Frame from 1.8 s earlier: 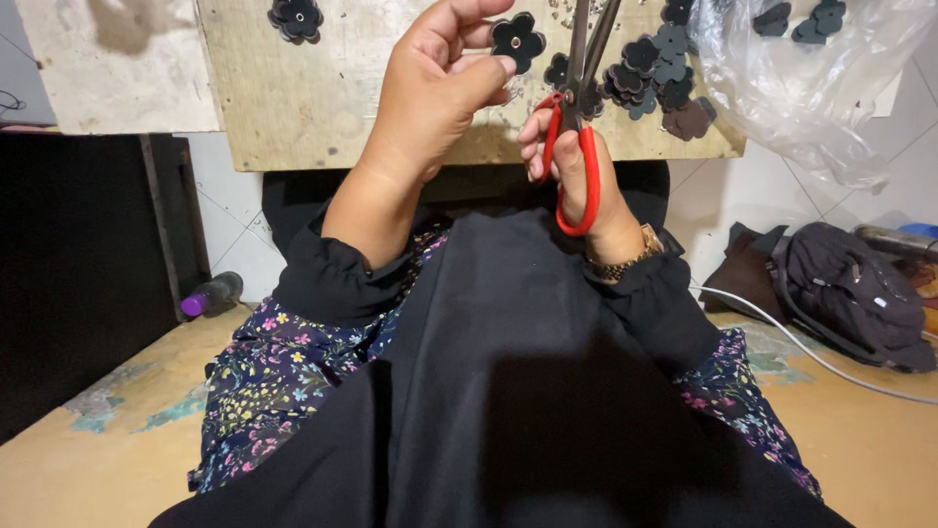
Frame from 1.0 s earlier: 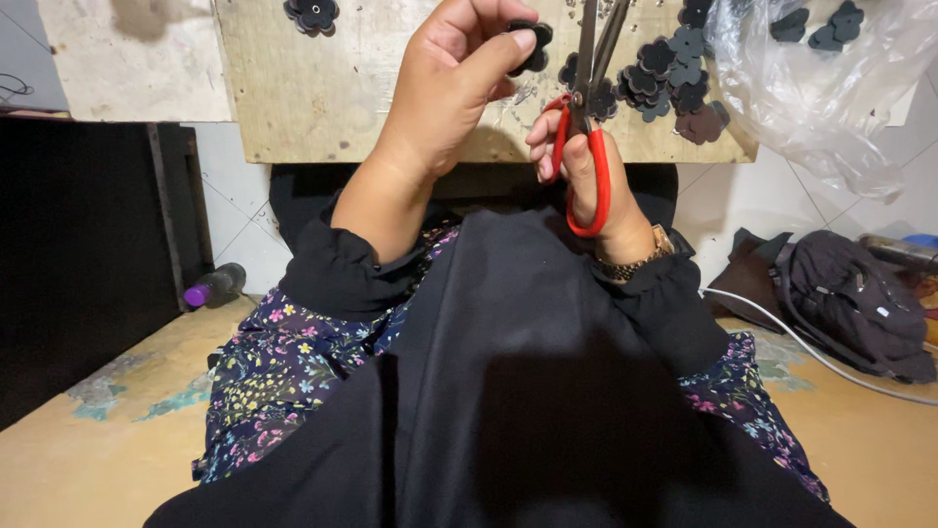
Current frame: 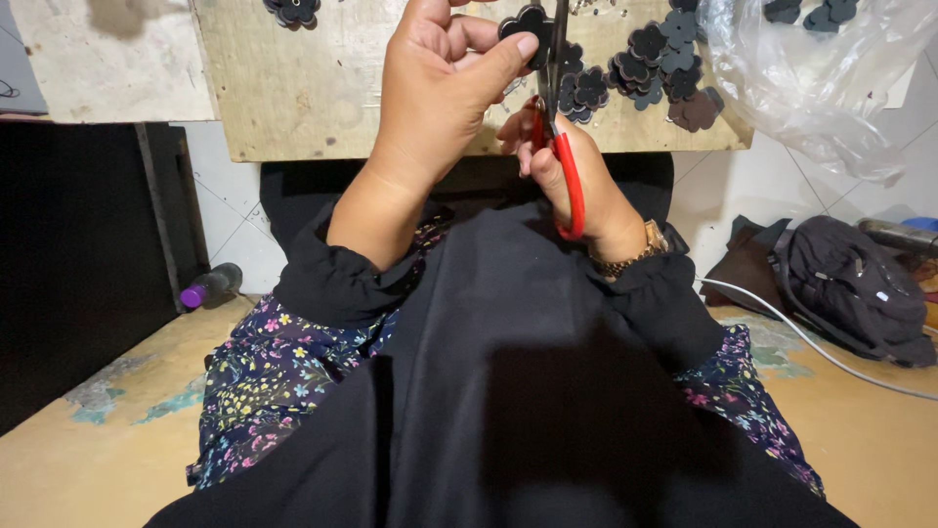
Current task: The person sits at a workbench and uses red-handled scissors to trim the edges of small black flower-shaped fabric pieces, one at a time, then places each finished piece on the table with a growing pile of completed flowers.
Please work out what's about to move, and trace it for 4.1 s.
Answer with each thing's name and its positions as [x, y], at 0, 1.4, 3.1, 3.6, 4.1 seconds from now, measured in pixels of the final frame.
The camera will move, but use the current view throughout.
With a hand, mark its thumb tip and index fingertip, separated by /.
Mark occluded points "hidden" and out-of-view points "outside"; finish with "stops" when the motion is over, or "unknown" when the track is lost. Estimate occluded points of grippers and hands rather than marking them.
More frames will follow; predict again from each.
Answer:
red-handled scissors: [550, 111] [536, 130] [527, 127] [654, 109] [608, 116]
black fabric flower: [528, 37] [519, 60] hidden hidden hidden
black fabric flower: [570, 57] [570, 57] [570, 57] [570, 57] [533, 55]
left hand: [523, 43]/outside [517, 65]/[490, 20] unknown
right hand: [543, 160]/[506, 129] [536, 165]/[507, 161] [553, 169]/[500, 148] [644, 90]/[605, 104] [563, 107]/[575, 108]

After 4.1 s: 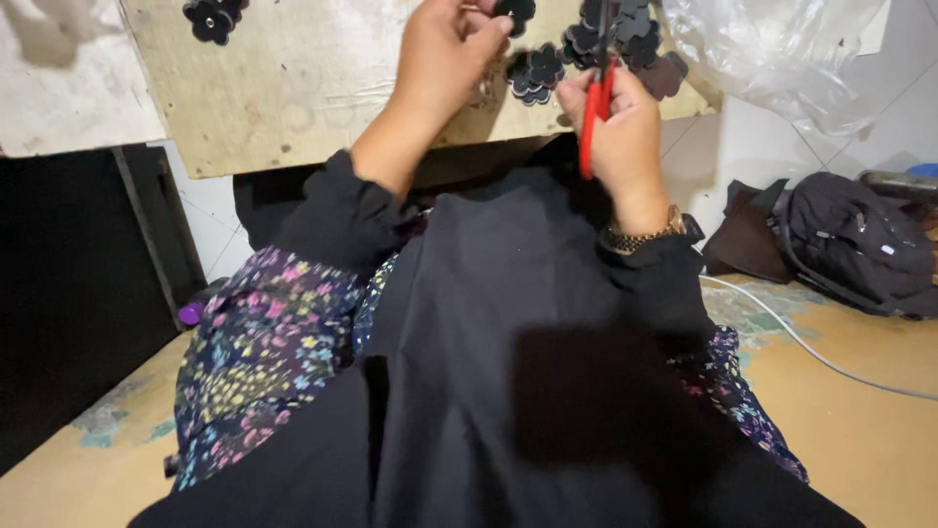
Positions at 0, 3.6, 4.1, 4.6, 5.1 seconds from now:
red-handled scissors: [602, 73] [434, 88] stops
black fabric flower: [514, 13] [461, 31] [456, 29] [451, 30] [469, 37]
left hand: [527, 1]/outside [448, 60]/[452, 29] [445, 61]/[442, 33] [440, 59]/[448, 28] [461, 63]/[469, 34]

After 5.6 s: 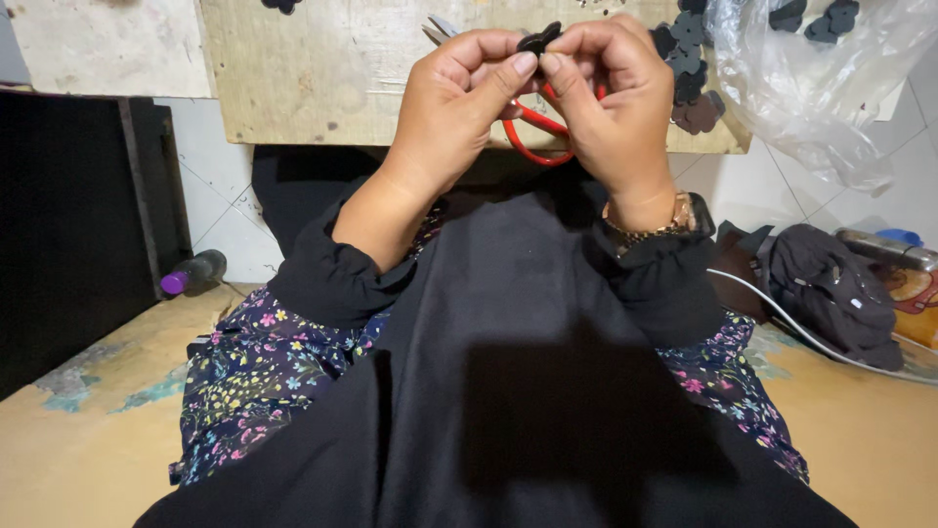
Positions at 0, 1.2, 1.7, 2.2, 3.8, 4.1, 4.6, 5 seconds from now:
black fabric flower: [538, 41] [471, 18] hidden hidden hidden hidden hidden hidden
black fabric flower: hidden hidden [608, 64] [617, 33] [534, 64] [535, 62] [541, 54] [544, 51]
left hand: [521, 63]/[530, 48] outside unknown
right hand: [547, 61]/[555, 55] outside [604, 65]/[605, 26] [623, 32]/[631, 18] unknown

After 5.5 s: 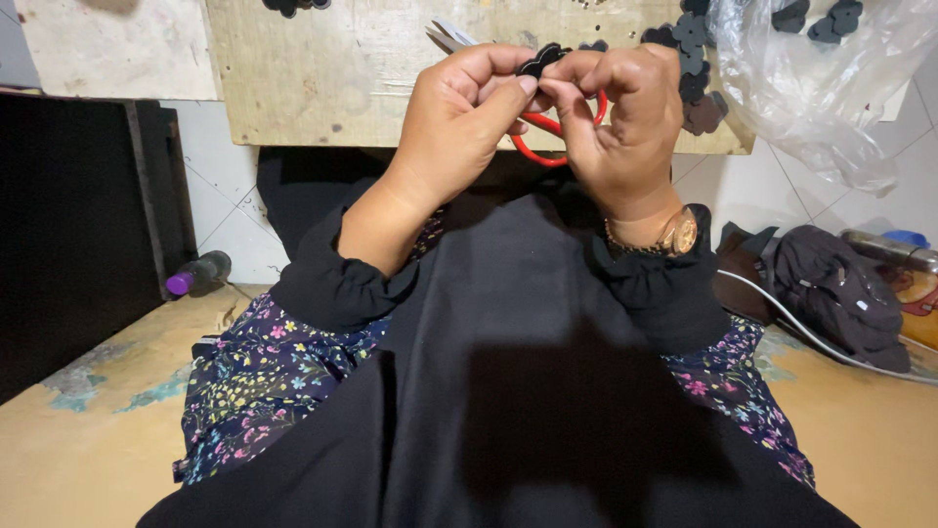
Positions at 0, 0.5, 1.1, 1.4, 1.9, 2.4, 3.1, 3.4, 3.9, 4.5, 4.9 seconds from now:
red-handled scissors: [525, 106] [525, 106] [525, 106] [525, 106] [525, 106] [522, 87] [591, 81] [593, 114] [565, 113] stops
black fabric flower: [541, 63] [553, 68] [547, 62] [552, 66] [520, 53] [508, 49] [508, 33] [508, 43] [516, 52] stops
left hand: [528, 81]/[542, 61] [534, 86]/[545, 67] [533, 77]/[533, 65] [534, 81]/[537, 67] [509, 55]/[511, 37] [498, 44]/[498, 34] [505, 27]/[507, 19] [504, 38]/[506, 23] [521, 52]/[516, 28] stops
right hand: [565, 86]/[594, 91] [560, 79]/[614, 53] [560, 76]/[608, 47] [556, 78]/[604, 55] [556, 89]/[571, 69] [540, 126]/[562, 85] [551, 138]/[548, 103] [566, 177]/[518, 133] [559, 175]/[516, 137] [553, 159]/[521, 153] [557, 153]/[528, 160]

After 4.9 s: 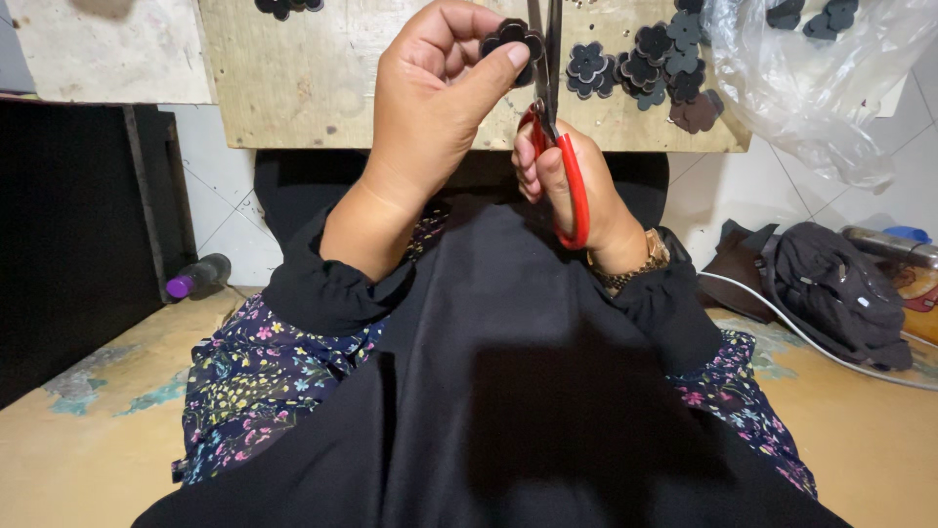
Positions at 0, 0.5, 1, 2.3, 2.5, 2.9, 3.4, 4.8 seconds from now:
black fabric flower: [511, 51] [506, 45] [500, 41] [500, 69] [501, 69] [500, 72] [490, 74] [505, 73]
left hand: [515, 52]/[508, 29] [506, 46]/[495, 16] [498, 40]/[483, 21] [501, 57]/[499, 55] [502, 59]/[501, 56] [501, 60]/[501, 61] [497, 63]/[491, 50] [503, 67]/[497, 54]
right hand: [552, 154]/[524, 161] [546, 156]/[527, 170] [543, 155]/[527, 176] [541, 174]/[511, 159] [542, 171]/[515, 165] [539, 163]/[522, 172] [540, 169]/[527, 182] [547, 176]/[509, 156]

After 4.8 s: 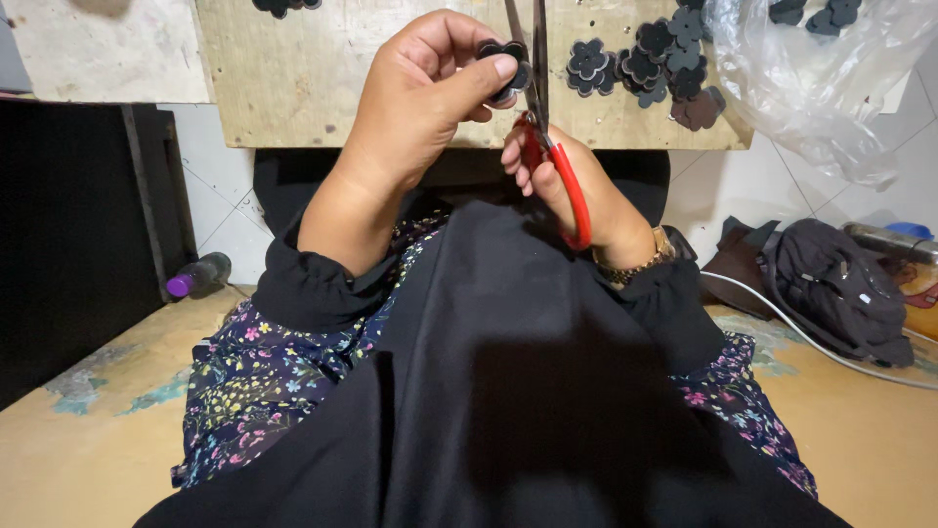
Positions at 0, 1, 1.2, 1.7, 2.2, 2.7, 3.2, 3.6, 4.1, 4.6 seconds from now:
black fabric flower: [503, 70] [499, 68] [500, 68] [501, 64] [504, 60] [505, 67] [513, 85] [522, 98] [533, 91] [527, 86]
left hand: [501, 63]/[494, 51] [494, 70]/[474, 8] [497, 70]/[470, 7] [498, 66]/[465, 8] [499, 61]/outside [500, 67]/[464, 14] [511, 85]/[496, 63] [522, 97]/[510, 89] [527, 90]/[512, 88] [520, 87]/[518, 74]
right hand: [546, 174]/[508, 154] [537, 183]/[497, 161] [538, 183]/[498, 166] [540, 176]/[505, 170] [546, 172]/[514, 179] [549, 177]/[507, 172] [558, 181]/[502, 155] [564, 179]/[508, 162] [549, 171]/[513, 152] [549, 170]/[520, 163]

